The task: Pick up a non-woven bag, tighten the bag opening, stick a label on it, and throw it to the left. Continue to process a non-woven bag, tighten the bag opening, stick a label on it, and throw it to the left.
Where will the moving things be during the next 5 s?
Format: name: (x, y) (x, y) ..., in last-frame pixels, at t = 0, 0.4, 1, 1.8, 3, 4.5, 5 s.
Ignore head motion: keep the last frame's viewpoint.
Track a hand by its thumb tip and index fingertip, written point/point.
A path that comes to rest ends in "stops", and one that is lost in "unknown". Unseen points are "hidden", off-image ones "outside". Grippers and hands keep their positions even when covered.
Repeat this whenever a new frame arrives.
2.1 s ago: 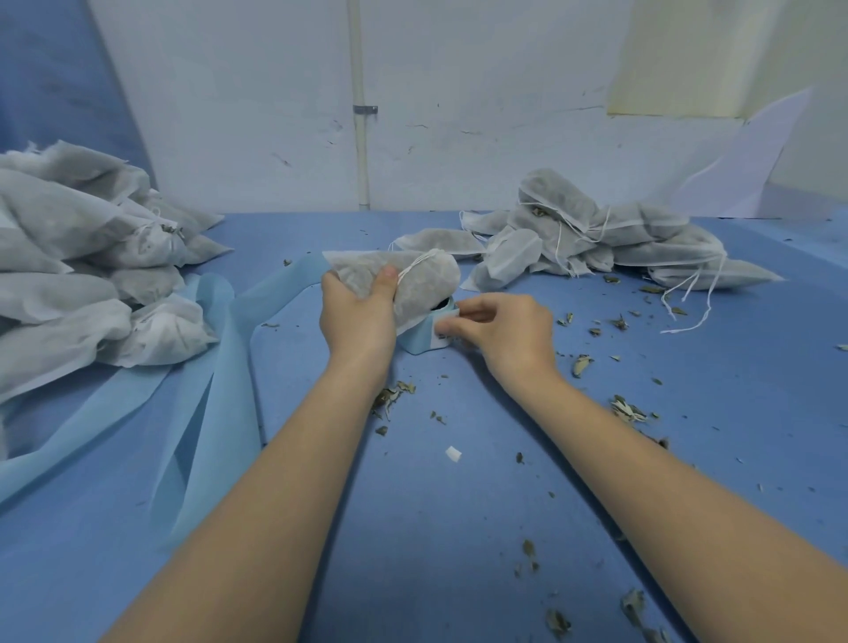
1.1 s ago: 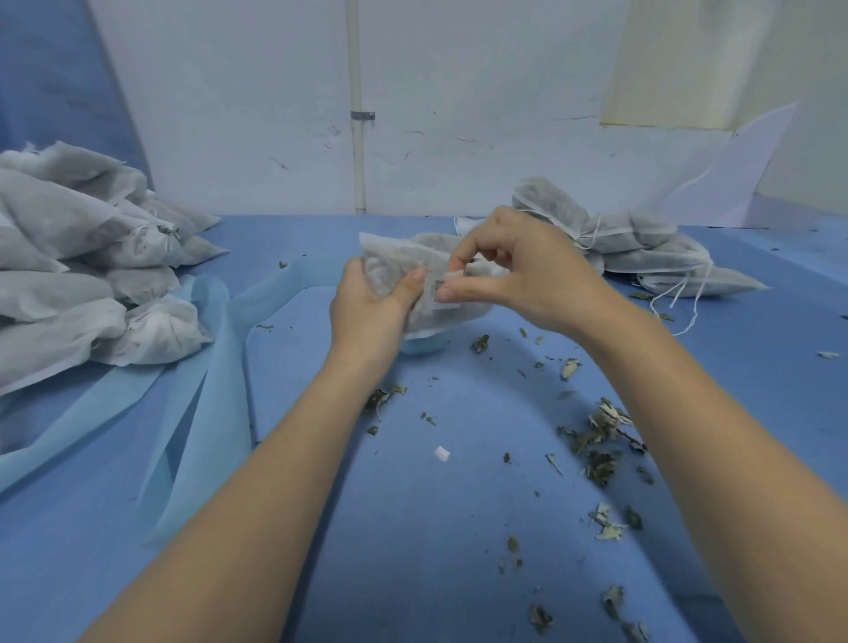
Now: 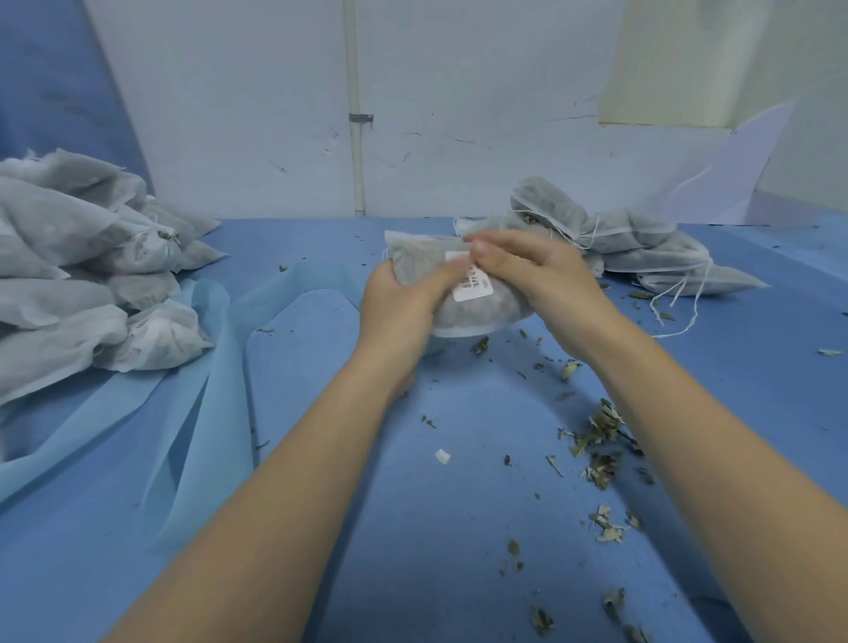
white non-woven drawstring bag: (457, 285) (405, 265) outside hidden hidden hidden hidden
white non-woven drawstring bag: (659, 255) (659, 255) (659, 255) (659, 255) (670, 275) (415, 378) (406, 395)
small white printed label: (469, 276) (403, 253) outside hidden hidden hidden hidden
left hand: (476, 267)/(454, 260) (402, 229)/(389, 246) (368, 250)/(397, 273) (680, 326)/(660, 315) (661, 329)/(673, 301) (524, 274)/(521, 281) (508, 298)/(511, 302)
right hand: (468, 249)/(462, 239) (421, 258)/(458, 241) (320, 174)/(298, 207) (763, 304)/(760, 293) (679, 309)/(696, 315) (552, 300)/(515, 262) (532, 322)/(494, 293)

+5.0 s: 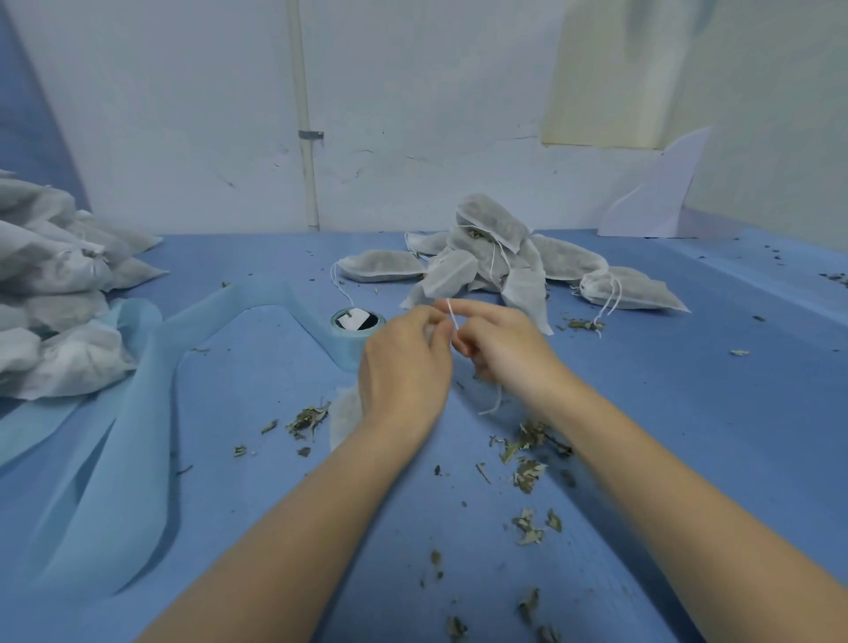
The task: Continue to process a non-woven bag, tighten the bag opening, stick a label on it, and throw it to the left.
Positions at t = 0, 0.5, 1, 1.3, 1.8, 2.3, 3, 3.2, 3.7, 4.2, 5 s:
white non-woven drawstring bag: (348, 411) (348, 409) (393, 386) (337, 398) (330, 403) (337, 404) (330, 404) (333, 405) (479, 442) (466, 426) (448, 342)
left hand: (440, 311)/(445, 315) (431, 305)/(444, 314) (436, 308)/(452, 313) (451, 313)/(452, 325) (437, 323)/(433, 338) (430, 320)/(447, 304) (415, 372)/(422, 360) (435, 317)/(428, 318) (425, 283)/(431, 292) (409, 290)/(420, 293) (430, 302)/(446, 315)
right hand: (466, 334)/(430, 306) (441, 317)/(437, 307) (447, 318)/(439, 331) (448, 317)/(455, 342) (452, 325)/(440, 328) (448, 329)/(443, 328) (439, 330)/(451, 337) (445, 314)/(442, 323) (450, 294)/(459, 309) (457, 294)/(457, 297) (466, 302)/(464, 306)

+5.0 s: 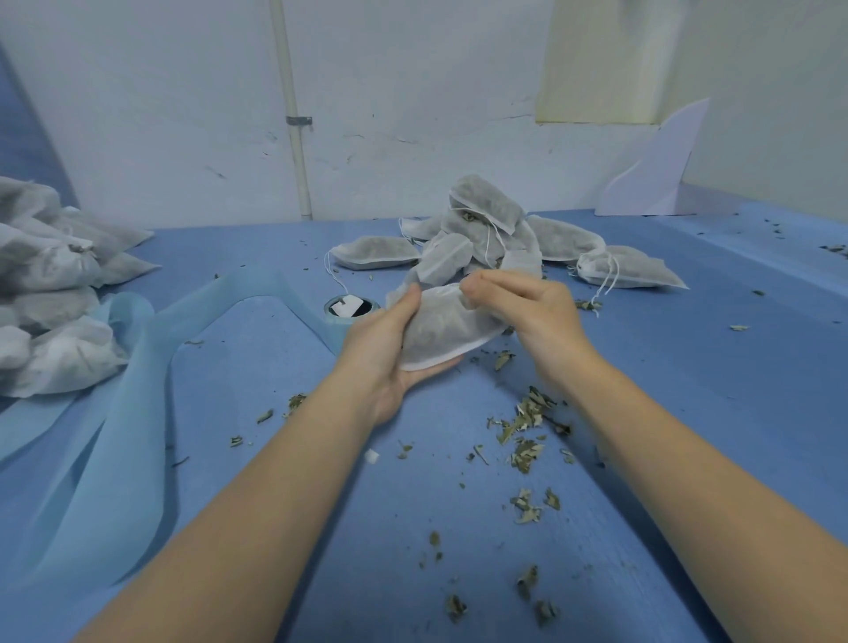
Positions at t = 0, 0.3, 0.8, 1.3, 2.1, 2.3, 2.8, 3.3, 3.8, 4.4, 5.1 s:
white non-woven drawstring bag: (444, 326) (434, 322) (349, 267) (303, 277) (324, 280) (326, 281) (328, 282) (364, 269) (387, 271) (386, 280) (219, 133)
small white printed label: hidden hidden hidden hidden hidden (367, 326) (354, 353) (364, 282) (377, 270) (374, 285) (190, 106)
left hand: (423, 285)/(440, 299) (446, 310)/(438, 307) (334, 253)/(325, 266) (278, 261)/(265, 278) (295, 264)/(277, 283) (296, 266)/(276, 286) (303, 266)/(280, 284) (356, 268)/(337, 266) (386, 281)/(365, 259) (353, 251)/(359, 269) (263, 245)/(302, 265)
right hand: (459, 284)/(457, 288) (449, 305)/(448, 302) (425, 281)/(410, 288) (344, 344)/(349, 289) (355, 339)/(362, 309) (356, 334)/(366, 312) (335, 369)/(353, 363) (357, 283)/(370, 271) (375, 273)/(386, 239) (370, 273)/(399, 218) (215, 116)/(259, 143)

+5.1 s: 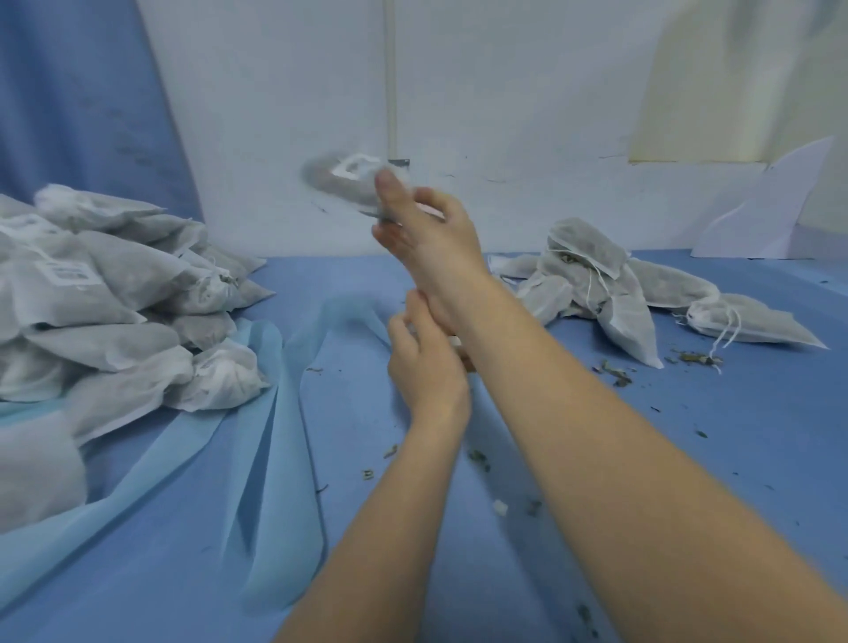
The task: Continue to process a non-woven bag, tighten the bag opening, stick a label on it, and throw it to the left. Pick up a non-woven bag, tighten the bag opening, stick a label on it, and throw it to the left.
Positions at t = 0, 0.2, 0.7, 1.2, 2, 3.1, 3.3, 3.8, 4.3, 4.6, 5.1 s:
white non-woven drawstring bag: (355, 183) (312, 301) stops
white non-woven drawstring bag: (627, 318) (627, 318) (627, 318) (652, 309) (615, 394) (514, 494) (521, 494) (523, 503) (517, 501) (539, 469) (494, 470)
left hand: (402, 289)/(433, 308) (396, 305)/(425, 318) (574, 339)/(598, 344) (619, 301)/(603, 326) (566, 392)/(609, 374) (602, 367)/(600, 395) (600, 356)/(611, 373) (585, 352)/(586, 376) (569, 363)/(580, 382) (579, 361)/(591, 382) (592, 378)/(589, 387)
right hand: (381, 177)/(402, 196) (351, 218)/(342, 224) (584, 316)/(571, 314) (603, 343)/(621, 321) (639, 331)/(594, 365) (637, 353)/(639, 405) (651, 368)/(645, 377) (591, 384)/(561, 337) (591, 385)/(598, 364) (581, 379)/(575, 387) (598, 378)/(590, 397)

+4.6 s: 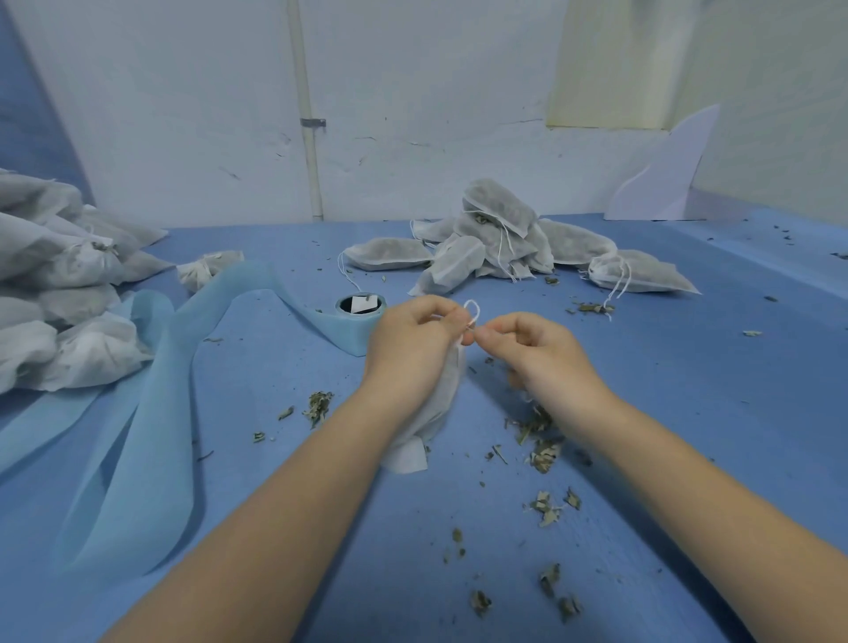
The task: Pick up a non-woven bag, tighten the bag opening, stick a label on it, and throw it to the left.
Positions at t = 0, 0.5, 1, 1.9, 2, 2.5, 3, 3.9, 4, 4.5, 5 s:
white non-woven drawstring bag: (427, 414) (379, 418) (357, 410) (376, 401) (372, 402) (391, 401) (486, 430) (505, 320) (490, 320) (489, 342) (514, 374)
left hand: (469, 310)/(477, 328) (481, 325)/(480, 335) (474, 319)/(476, 328) (483, 312)/(487, 307) (478, 321)/(477, 320) (486, 299)/(494, 317) (427, 259)/(440, 265) (496, 348)/(483, 299) (495, 356)/(486, 292) (442, 306)/(456, 356) (516, 367)/(500, 361)
right hand: (474, 328)/(471, 337) (483, 324)/(478, 343) (484, 325)/(476, 326) (489, 328)/(489, 331) (487, 327)/(478, 334) (492, 303)/(485, 310) (473, 289)/(480, 305) (523, 282)/(523, 285) (514, 291)/(513, 294) (540, 267)/(530, 269) (579, 267)/(577, 279)

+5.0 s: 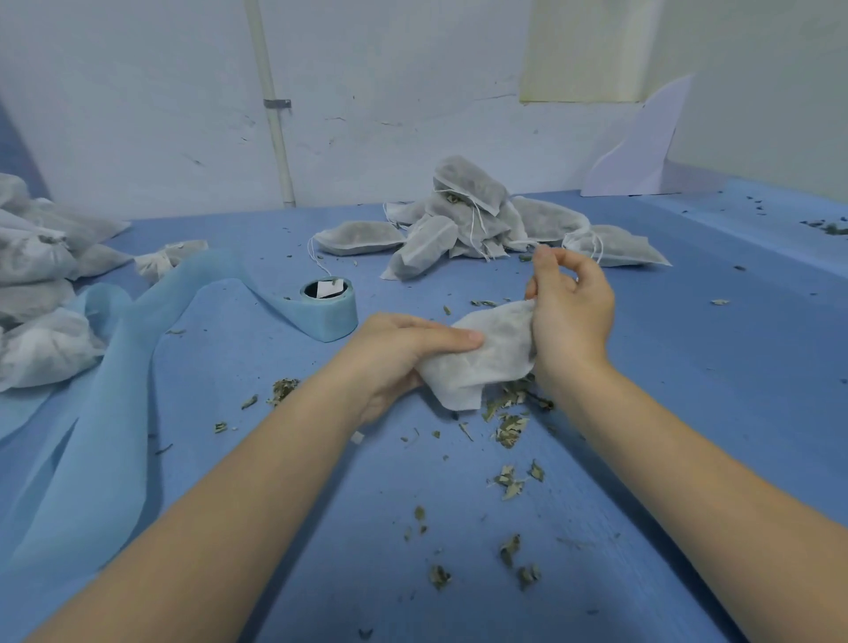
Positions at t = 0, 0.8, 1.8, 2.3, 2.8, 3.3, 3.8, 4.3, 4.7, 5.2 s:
white non-woven drawstring bag: (480, 351) (428, 310) (381, 293) (374, 291) (271, 266) (282, 268) (295, 277) (298, 277) (302, 276) (315, 265)
small white printed label: hidden hidden hidden hidden hidden hidden (347, 318) (348, 315) (330, 335) (344, 283)
left hand: (480, 345)/(465, 340) (453, 299)/(427, 289) (396, 289)/(406, 282) (349, 265)/(378, 279) (220, 258)/(247, 271) (224, 260)/(246, 271) (235, 264)/(257, 282) (235, 269)/(258, 289) (242, 263)/(265, 286) (303, 238)/(306, 268)
right hand: (542, 241)/(540, 252) (448, 294)/(446, 293) (380, 248)/(376, 272) (365, 275)/(365, 267) (347, 321)/(360, 270) (306, 323)/(347, 291) (344, 325)/(356, 293) (343, 315)/(357, 313) (329, 346)/(340, 338) (333, 288)/(347, 275)

